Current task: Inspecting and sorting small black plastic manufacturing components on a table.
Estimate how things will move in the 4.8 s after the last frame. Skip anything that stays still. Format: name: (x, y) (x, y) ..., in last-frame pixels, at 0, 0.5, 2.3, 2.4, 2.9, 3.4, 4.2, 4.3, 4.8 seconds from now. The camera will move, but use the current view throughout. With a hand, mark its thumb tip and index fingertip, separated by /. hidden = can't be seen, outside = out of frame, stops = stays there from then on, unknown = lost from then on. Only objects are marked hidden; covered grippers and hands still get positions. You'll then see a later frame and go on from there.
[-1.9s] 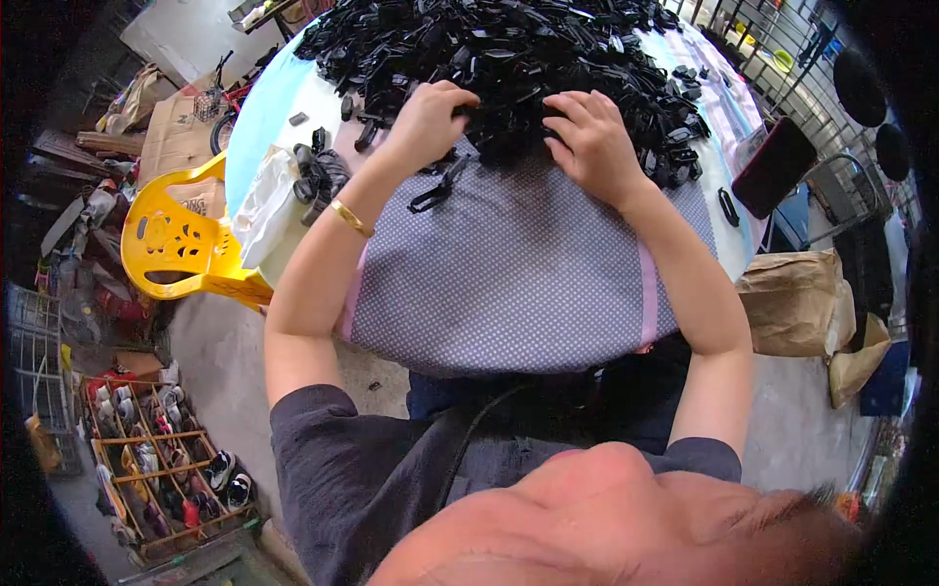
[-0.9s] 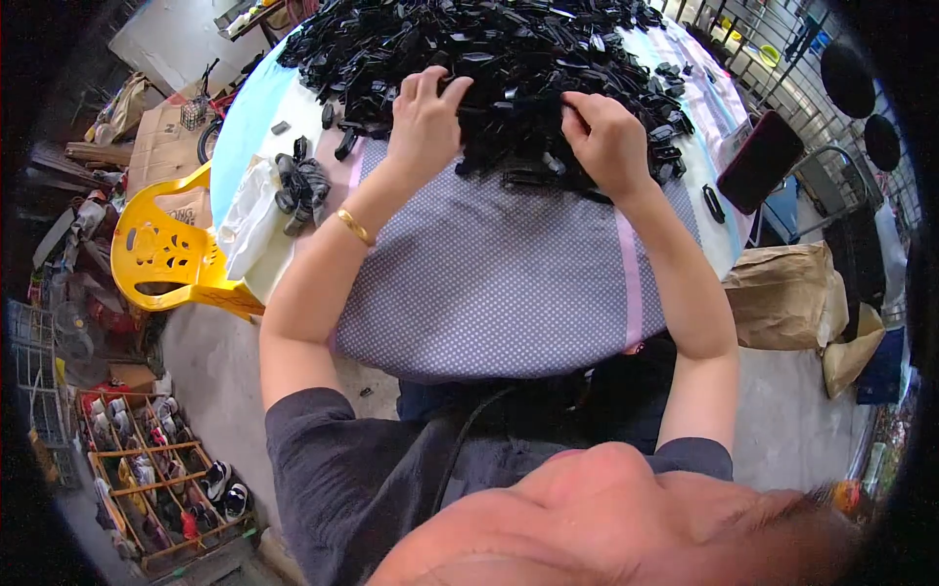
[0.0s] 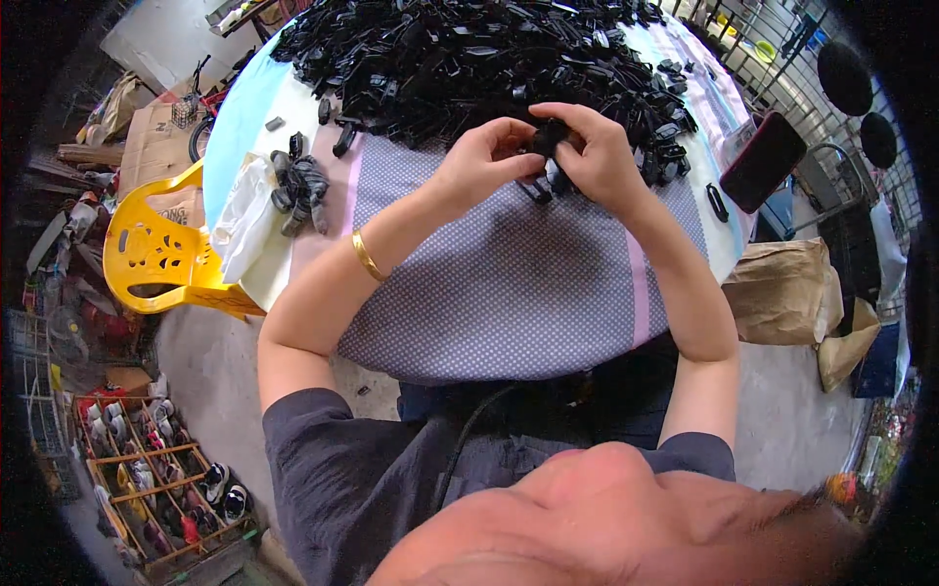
black plastic clip: (547, 139) (542, 129) (527, 140) (523, 146) (532, 263) stops
left hand: (533, 156)/(531, 133) (510, 162)/(514, 144) (510, 134)/(524, 116) (515, 144)/(526, 127) (541, 188)/(565, 172) (527, 151)/(525, 122) (518, 135)/(518, 107) (518, 134)/(518, 108) (512, 127)/(526, 114)
right hand: (562, 141)/(538, 101) (561, 119)/(554, 97) (517, 168)/(522, 146) (523, 185)/(530, 159) (578, 116)/(569, 100) (570, 112)/(555, 100) (547, 132)/(534, 122) (545, 133)/(534, 119) (520, 160)/(526, 152)

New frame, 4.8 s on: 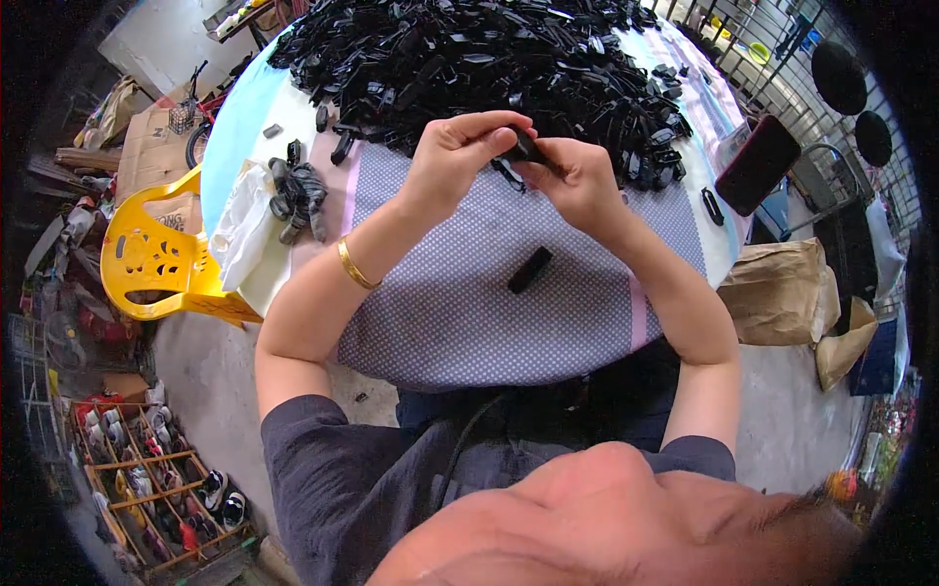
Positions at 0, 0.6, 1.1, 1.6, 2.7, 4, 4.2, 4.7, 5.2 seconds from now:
black plastic clip: (527, 146) (493, 274) stops
black plastic clip: hidden (525, 130) (518, 124) (529, 126) (556, 154) (542, 236) stops
left hand: (509, 134)/(523, 121) (516, 146)/(505, 121) (500, 140)/(497, 118) (521, 142)/(519, 120) (531, 154)/(538, 136) (502, 140)/(508, 127) (506, 150)/(514, 139) (517, 146)/(521, 123) (518, 136)/(519, 114)
right hand: (517, 168)/(523, 159) (563, 144)/(548, 114) (573, 111)/(560, 100) (540, 141)/(541, 110) (553, 166)/(550, 137) (538, 142)/(536, 116) (541, 145)/(537, 121) (535, 148)/(531, 124) (529, 151)/(530, 128)

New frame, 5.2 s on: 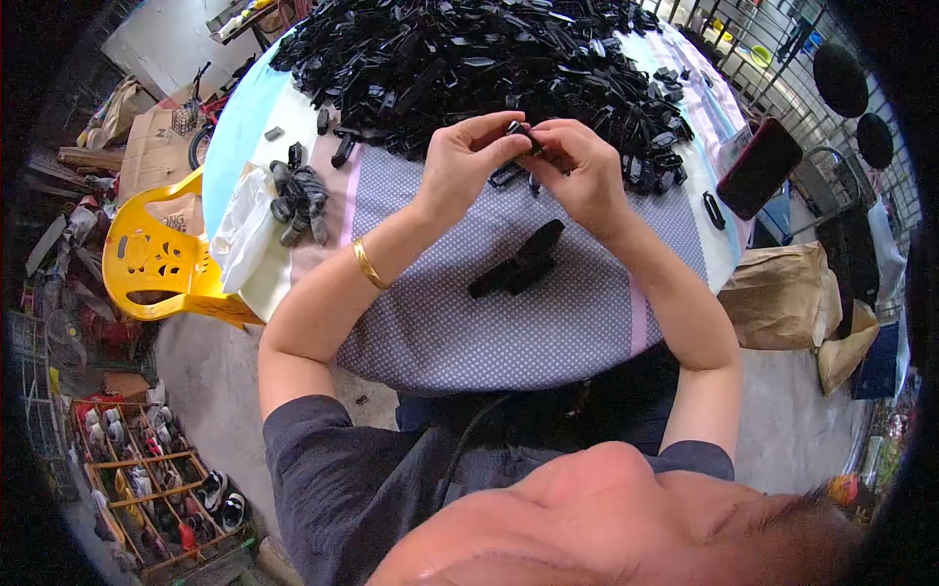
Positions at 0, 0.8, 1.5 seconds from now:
black plastic clip: (524, 139) (518, 252) hidden
black plastic clip: hidden (529, 174) (594, 134)
left hand: (518, 139)/(519, 118) (541, 232)/(537, 210) (574, 202)/(581, 182)
right hand: (529, 155)/(530, 132) (550, 178)/(531, 164) (596, 104)/(594, 80)

